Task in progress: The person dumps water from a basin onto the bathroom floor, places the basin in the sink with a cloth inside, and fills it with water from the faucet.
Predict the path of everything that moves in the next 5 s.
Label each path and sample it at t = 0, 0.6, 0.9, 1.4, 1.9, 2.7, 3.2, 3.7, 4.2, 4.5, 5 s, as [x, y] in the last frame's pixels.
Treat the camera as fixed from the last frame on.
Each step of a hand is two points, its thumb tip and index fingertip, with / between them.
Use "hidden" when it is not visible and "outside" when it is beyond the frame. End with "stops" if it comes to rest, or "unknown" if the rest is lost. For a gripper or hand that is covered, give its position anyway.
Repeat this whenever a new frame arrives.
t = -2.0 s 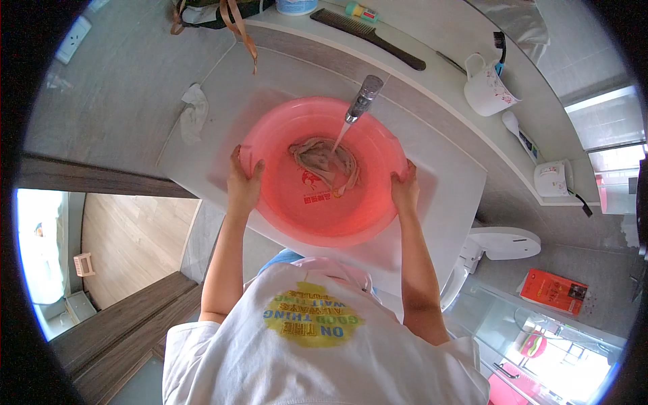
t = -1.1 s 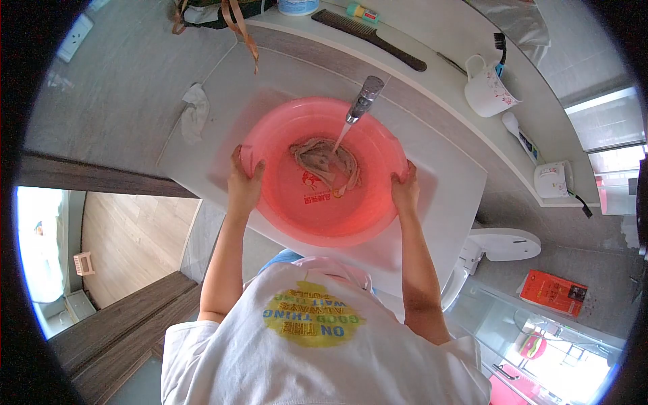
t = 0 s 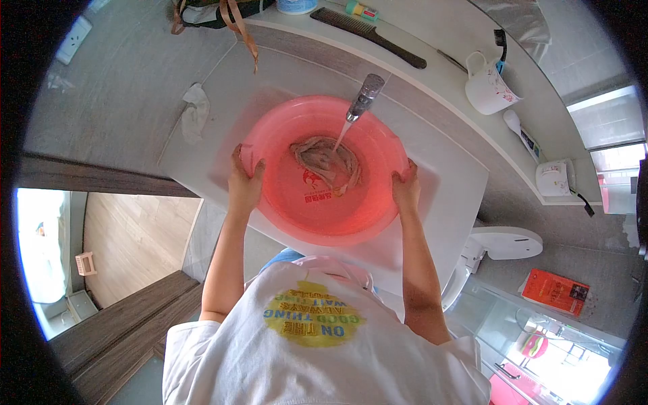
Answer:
pink plastic basin: [323, 170] [322, 169] [327, 169] [332, 169] [333, 172] [338, 177] stops
left hand: [262, 161]/[238, 143] [259, 160]/[235, 142] [263, 160]/[241, 144] [264, 159]/[244, 143] [264, 162]/[244, 146] [269, 168]/[245, 152] stops
right hand: [396, 172]/[410, 157] [397, 170]/[413, 154] [423, 215]/[409, 187] [538, 392]/[545, 398] unknown

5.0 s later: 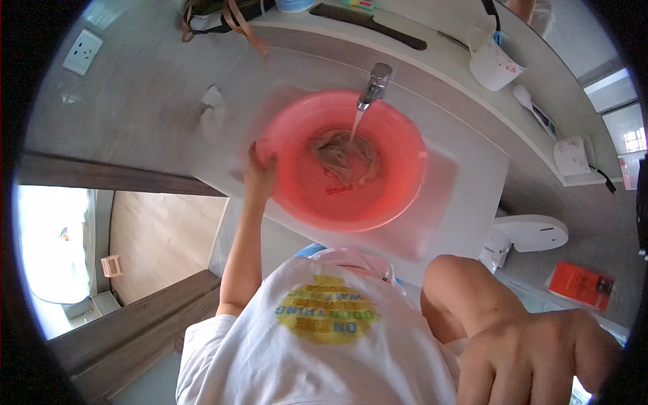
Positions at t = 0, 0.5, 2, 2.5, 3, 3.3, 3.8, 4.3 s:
pink plastic basin: [342, 161] [343, 164] [336, 160] [332, 162] stops

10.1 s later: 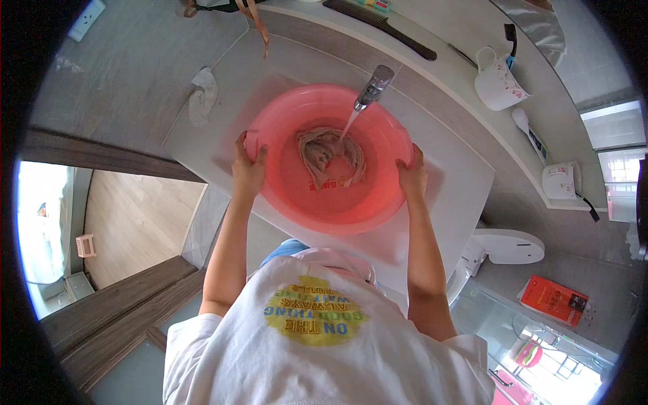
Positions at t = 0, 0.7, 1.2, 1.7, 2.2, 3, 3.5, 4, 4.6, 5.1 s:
pink plastic basin: [329, 160] [329, 157] [321, 167] [315, 172] [323, 170] [322, 160] [325, 157] [326, 156] [328, 159] [330, 160]
left hand: [264, 147]/[244, 131] [264, 150]/[251, 139] [247, 162]/[245, 147] [241, 166]/[240, 148] [247, 160]/[245, 142] [249, 150]/[248, 136] [255, 147]/[253, 131] [250, 132]/[251, 135] [246, 133]/[252, 139] [250, 133]/[257, 141]
right hand: [399, 161]/[415, 144] [399, 158]/[414, 146] [399, 163]/[409, 151] [393, 169]/[404, 158] [400, 171]/[410, 160] [398, 169]/[412, 159] [399, 167]/[413, 158] [399, 157]/[411, 158] [406, 143]/[413, 153] [406, 144]/[412, 154]

